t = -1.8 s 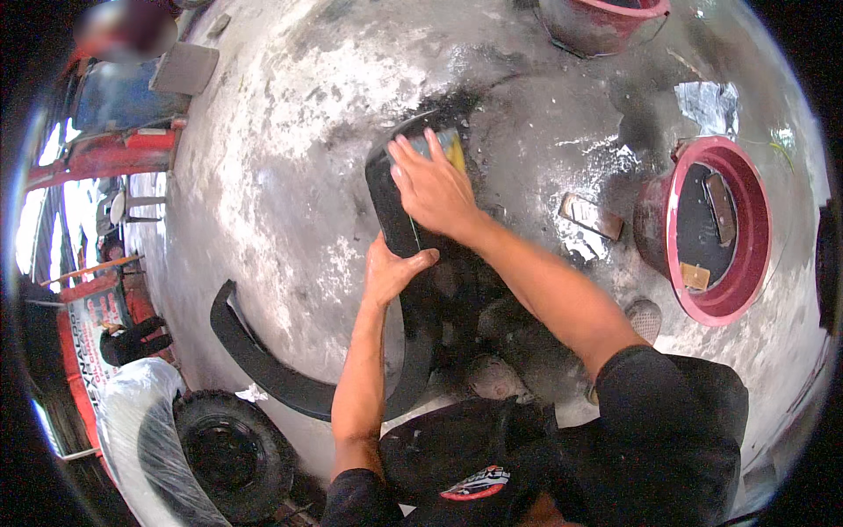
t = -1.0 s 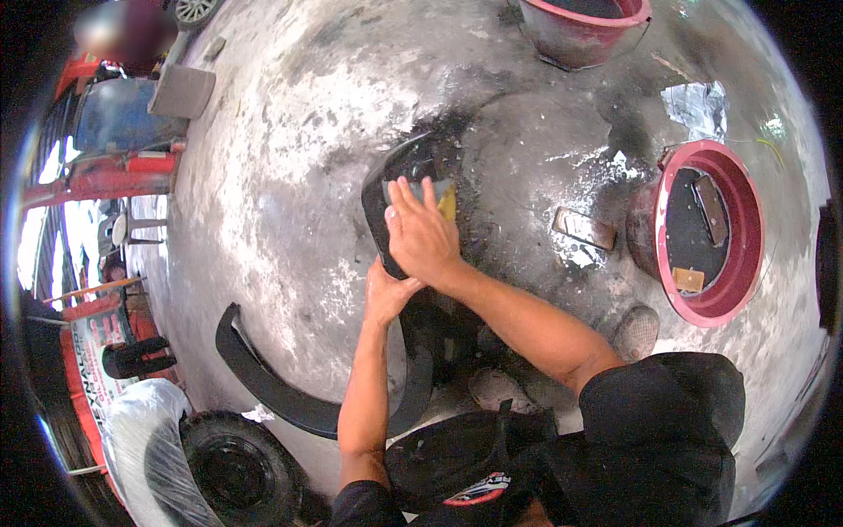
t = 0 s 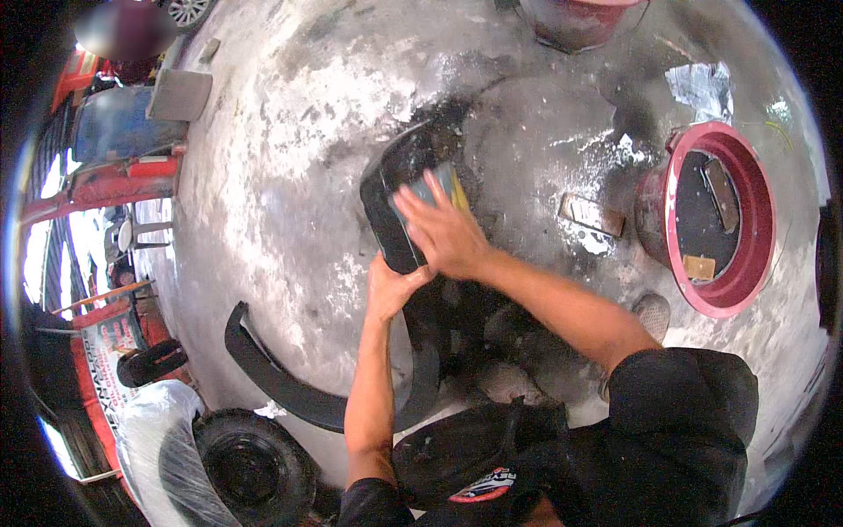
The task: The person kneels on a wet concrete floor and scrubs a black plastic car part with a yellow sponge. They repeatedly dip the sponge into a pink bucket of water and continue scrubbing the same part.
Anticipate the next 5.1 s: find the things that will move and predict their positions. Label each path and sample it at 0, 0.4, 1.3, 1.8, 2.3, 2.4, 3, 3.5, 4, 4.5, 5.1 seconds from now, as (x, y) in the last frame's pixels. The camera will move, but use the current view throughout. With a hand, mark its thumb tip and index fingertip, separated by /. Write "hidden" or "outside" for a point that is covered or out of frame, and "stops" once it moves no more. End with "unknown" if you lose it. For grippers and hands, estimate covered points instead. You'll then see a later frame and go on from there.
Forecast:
black plastic fender flare: (432, 287) (433, 266) (426, 253) (437, 278) (424, 289) (435, 286) (432, 260) (433, 270) (436, 264) (422, 291) (437, 290)
yellow sponge with grey pad: (447, 188) (436, 151) (472, 209) (459, 185) (458, 219) (466, 209) (483, 259) (453, 170) (423, 129) (452, 212) (515, 179)
left hand: (432, 269)/(418, 248) (434, 266)/(422, 246) (428, 267)/(416, 246) (431, 265)/(418, 248) (428, 262)/(415, 241) (428, 265)/(417, 246) (425, 265)/(416, 247) (426, 264)/(414, 246) (398, 246)/(400, 257) (384, 247)/(395, 258) (387, 242)/(358, 231)
right hand: (405, 218)/(400, 188) (392, 191)/(386, 166) (433, 210)/(432, 184) (410, 190)/(417, 165) (417, 225)/(419, 196) (418, 200)/(426, 177) (453, 262)/(456, 232) (418, 211)/(412, 181) (376, 168)/(374, 143) (415, 241)/(415, 211) (478, 207)/(511, 166)

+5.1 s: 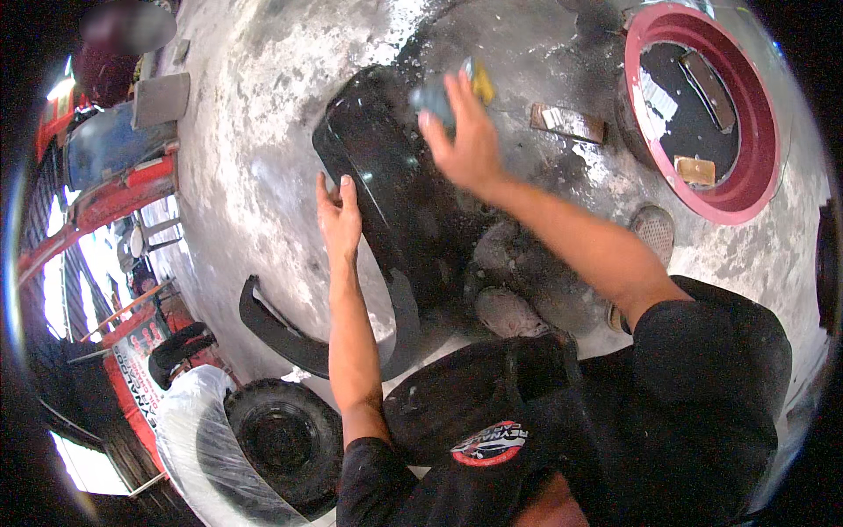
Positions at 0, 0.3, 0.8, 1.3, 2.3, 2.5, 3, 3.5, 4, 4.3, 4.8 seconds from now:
yellow sponge with grey pad: (458, 90) (460, 39) (460, 42) (555, 64) (571, 105) (508, 98) (450, 214) (423, 135) (448, 222) (443, 189) (445, 206)
left hand: (349, 177)/(326, 174) (386, 182)/(329, 154) (502, 243)/(492, 210) (463, 188)/(453, 170) (347, 166)/(307, 166) (376, 199)/(353, 186) (382, 207)/(379, 198) (393, 209)/(386, 197) (387, 210)/(380, 199) (392, 210)/(384, 199) (377, 213)/(371, 201)
right hand: (423, 123)/(454, 79) (457, 42)/(479, 20) (461, 40)/(447, 39) (522, 93)/(498, 65) (555, 145)/(534, 115) (479, 135)/(461, 102) (415, 228)/(417, 197) (384, 157)/(385, 131) (409, 223)/(412, 194) (409, 190)/(417, 167) (407, 201)/(418, 179)

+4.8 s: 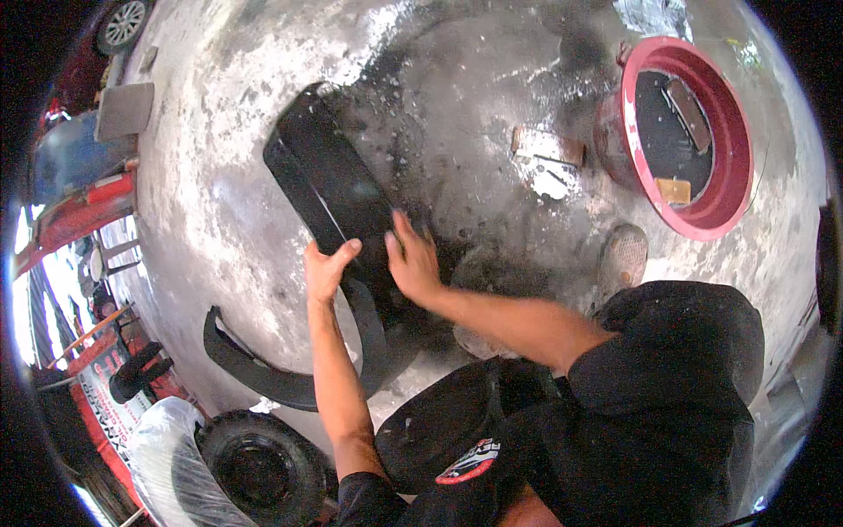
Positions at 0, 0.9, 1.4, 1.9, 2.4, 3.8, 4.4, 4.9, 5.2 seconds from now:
black plastic fender flare: (371, 244) (365, 241) (366, 235) (370, 257) (365, 248) (387, 225) (396, 216) (428, 227) (434, 176)
yellow sponge with grey pad: (424, 233) (415, 235) (410, 225) (367, 170) hidden (448, 234) (427, 132) (385, 145) (353, 66)
left hand: (355, 242)/(346, 229) (360, 246)/(350, 233) (340, 231)/(344, 243) (333, 226)/(346, 234) (335, 244)/(332, 240) (336, 183)/(371, 170) (377, 185)/(404, 181) (390, 181)/(412, 178) (406, 168)/(425, 168)
right hand: (385, 229)/(395, 206) (375, 241)/(374, 208) (376, 250)/(368, 217) (337, 212)/(333, 176) (335, 135)/(332, 118) (408, 254)/(409, 215) (391, 162)/(395, 129) (368, 200)/(346, 171) (334, 129)/(320, 107)

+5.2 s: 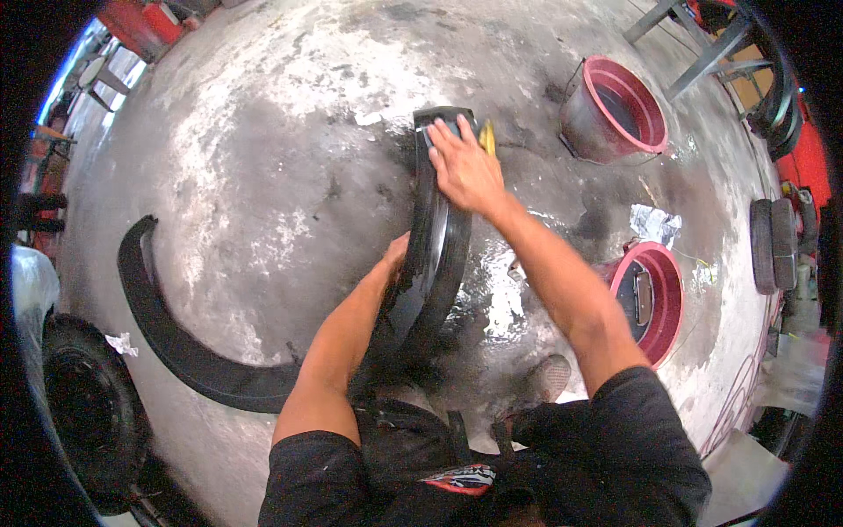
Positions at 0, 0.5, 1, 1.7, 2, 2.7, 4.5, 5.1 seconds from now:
black plastic fender flare: (437, 250) (410, 261) (405, 264) (408, 268) (404, 266) (418, 263) (423, 263) (413, 283)
yellow sponge with grey pad: (481, 138) (548, 262) (533, 272) (540, 275) (542, 273) (621, 274) (442, 296) (463, 257)
left hand: (415, 230)/(428, 240) (400, 231)/(416, 241) (396, 229)/(413, 240) (393, 230)/(412, 240) (392, 224)/(411, 235) (403, 220)/(425, 231) (409, 349)/(383, 290) (413, 348)/(382, 290)
right hand: (430, 165)/(430, 141) (521, 258)/(531, 239) (503, 279)/(521, 257) (528, 291)/(532, 260) (522, 290)/(524, 267) (615, 309)/(614, 298) (426, 317)/(408, 295) (433, 276)/(420, 248)

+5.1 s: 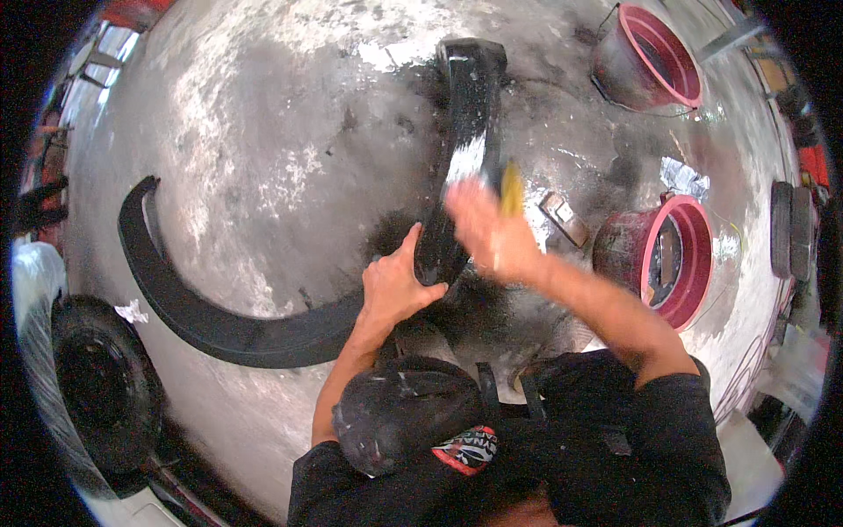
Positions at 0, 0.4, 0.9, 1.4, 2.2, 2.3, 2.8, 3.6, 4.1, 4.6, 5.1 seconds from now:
black plastic fender flare: (448, 217) (459, 201) (456, 220) (458, 195) (449, 208) (455, 192) (460, 210) (447, 212) (442, 197) (462, 188) (451, 200)
yellow sponge with grey pad: (504, 191) (467, 238) (511, 120) (489, 221) (514, 135) (479, 220) (515, 112) (498, 128) (507, 153) (520, 54) (491, 82)
right hand: (471, 209)/(458, 179) (447, 274)/(431, 240) (464, 177)/(454, 145) (466, 253)/(451, 225) (460, 179)/(456, 147) (449, 239)/(438, 208) (460, 168)/(456, 135) (451, 172)/(446, 139) (454, 147)/(464, 114) (470, 64)/(475, 48) (438, 92)/(442, 64)

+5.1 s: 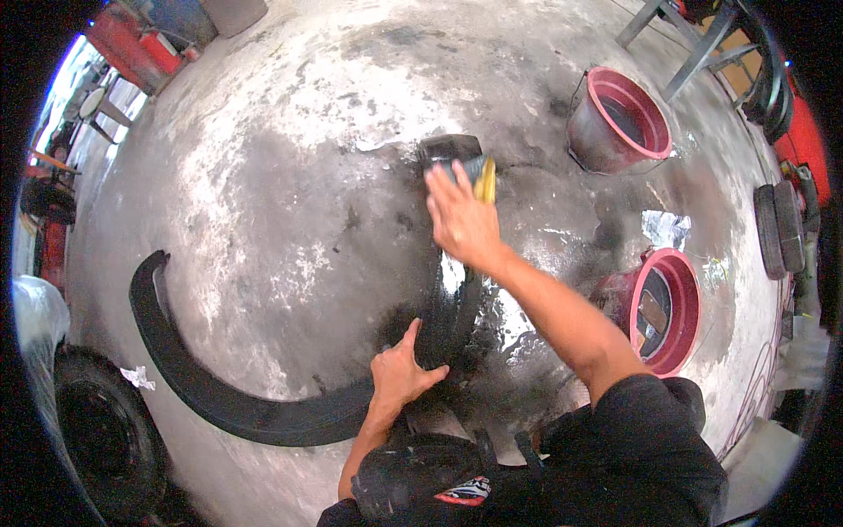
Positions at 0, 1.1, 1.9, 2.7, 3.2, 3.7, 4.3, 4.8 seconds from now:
black plastic fender flare: (450, 290) (451, 288) (450, 270) (445, 292) (447, 277) (447, 290) (448, 274) (441, 290)
yellow sponge with grey pad: (478, 179) (502, 250) (482, 281) (488, 209) (458, 317) (497, 226) (485, 282) (475, 194)
right hand: (432, 193)/(434, 165) (472, 280)/(460, 256) (456, 321)/(438, 298) (453, 265)/(439, 235) (450, 335)/(430, 313) (461, 285)/(447, 259) (459, 325)/(441, 305) (438, 259)/(429, 229)

